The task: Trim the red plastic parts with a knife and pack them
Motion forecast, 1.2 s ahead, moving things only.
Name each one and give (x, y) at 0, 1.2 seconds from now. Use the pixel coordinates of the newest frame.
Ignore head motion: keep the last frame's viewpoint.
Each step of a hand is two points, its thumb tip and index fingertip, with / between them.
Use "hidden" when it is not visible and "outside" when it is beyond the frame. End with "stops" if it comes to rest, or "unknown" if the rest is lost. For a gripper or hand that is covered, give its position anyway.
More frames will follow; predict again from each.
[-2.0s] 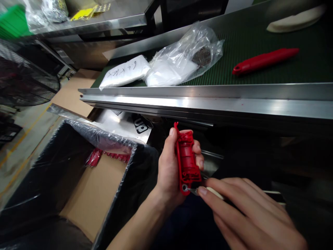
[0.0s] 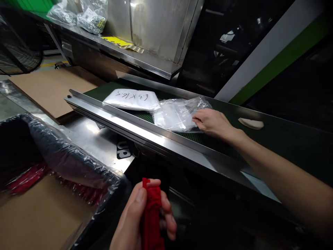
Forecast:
right hand: (192, 122)/(194, 123) outside/(239, 241)

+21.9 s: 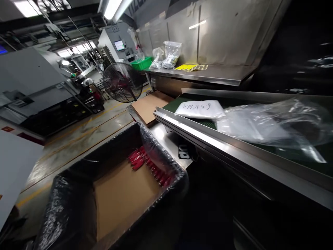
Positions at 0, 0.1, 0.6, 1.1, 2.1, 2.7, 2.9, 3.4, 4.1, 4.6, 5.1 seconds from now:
red plastic handle cover: hidden hidden (246, 238) outside outside outside outside outside (282, 246) outside outside

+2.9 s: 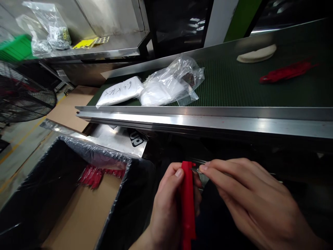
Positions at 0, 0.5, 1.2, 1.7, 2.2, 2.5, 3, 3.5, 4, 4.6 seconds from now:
trimming knife with cream handle: (225, 175) (224, 191) (228, 183) (232, 177) (234, 176) (245, 174) (237, 183) (237, 184) (236, 180) hidden
red plastic handle cover: (188, 204) (182, 198) (176, 183) (185, 203) (191, 204) (193, 208) (193, 208) (195, 214) (196, 214) (201, 218)
left hand: (180, 169)/(193, 176) (175, 161)/(186, 168) (169, 150)/(179, 156) (206, 192)/(193, 183) (210, 197)/(196, 186) (208, 205)/(204, 195) (200, 197)/(209, 190) (193, 195)/(210, 196) (195, 192)/(213, 196) (196, 189)/(223, 217)
right hand: (223, 183)/(204, 171) (222, 201)/(197, 188) unknown

